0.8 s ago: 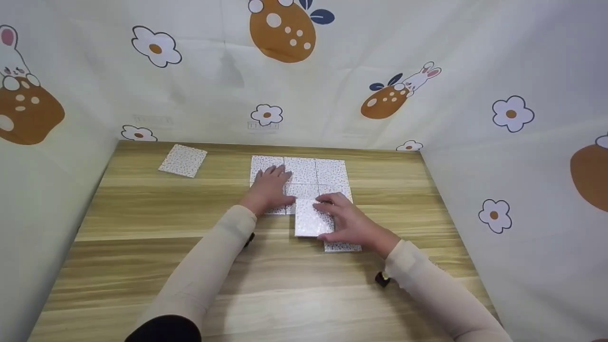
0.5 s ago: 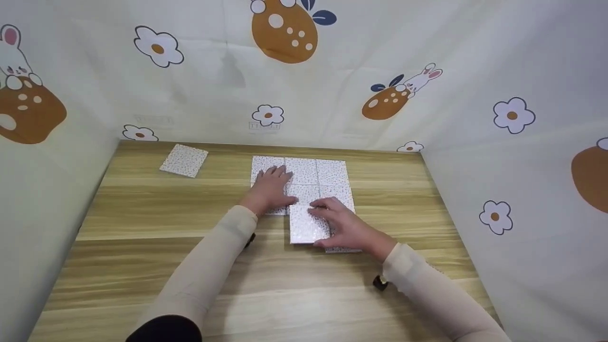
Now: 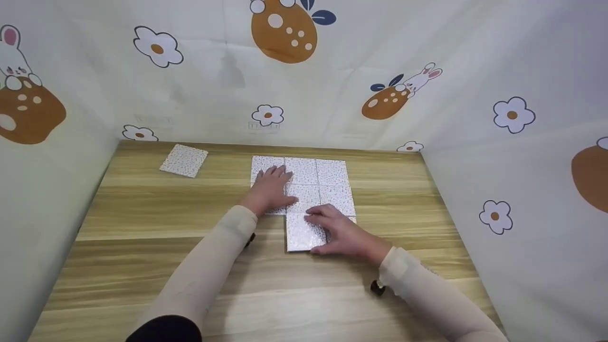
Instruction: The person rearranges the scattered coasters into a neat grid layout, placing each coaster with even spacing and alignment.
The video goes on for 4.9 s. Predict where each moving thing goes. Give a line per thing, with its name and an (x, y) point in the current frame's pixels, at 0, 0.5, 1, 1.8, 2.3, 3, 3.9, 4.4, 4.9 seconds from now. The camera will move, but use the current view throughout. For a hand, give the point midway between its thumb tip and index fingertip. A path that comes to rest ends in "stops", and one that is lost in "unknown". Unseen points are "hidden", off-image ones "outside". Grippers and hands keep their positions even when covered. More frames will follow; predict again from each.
right hand: (303, 238) (303, 239) (302, 240) (302, 241) (303, 238) (306, 223) unknown

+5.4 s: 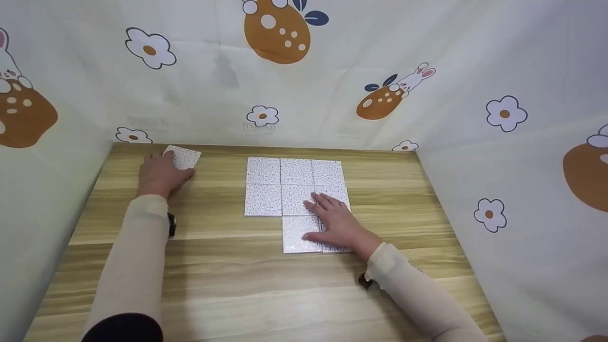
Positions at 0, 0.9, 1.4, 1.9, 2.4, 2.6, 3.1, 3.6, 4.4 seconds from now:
white speckled square coaster: (178, 160) (189, 163) (215, 177) (242, 204) (255, 218) (258, 222) (260, 226) (263, 235) (263, 235)
left hand: (179, 164) (189, 170) (214, 184) (238, 208) (251, 221) (254, 225) (256, 230) (260, 240) (261, 242)

